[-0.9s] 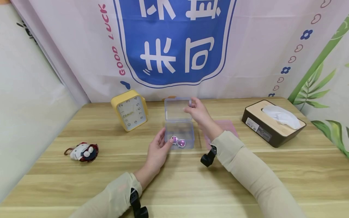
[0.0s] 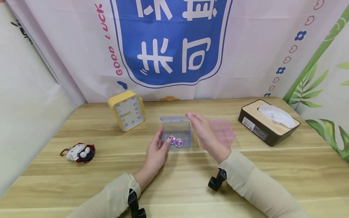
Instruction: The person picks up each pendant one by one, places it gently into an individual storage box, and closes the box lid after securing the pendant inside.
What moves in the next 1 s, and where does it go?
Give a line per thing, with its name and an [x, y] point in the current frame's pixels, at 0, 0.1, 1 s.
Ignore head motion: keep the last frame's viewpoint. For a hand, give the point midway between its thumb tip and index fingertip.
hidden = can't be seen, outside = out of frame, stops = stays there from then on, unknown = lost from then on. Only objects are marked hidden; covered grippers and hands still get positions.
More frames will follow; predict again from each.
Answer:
right hand: [182, 114] [182, 117] [182, 129]

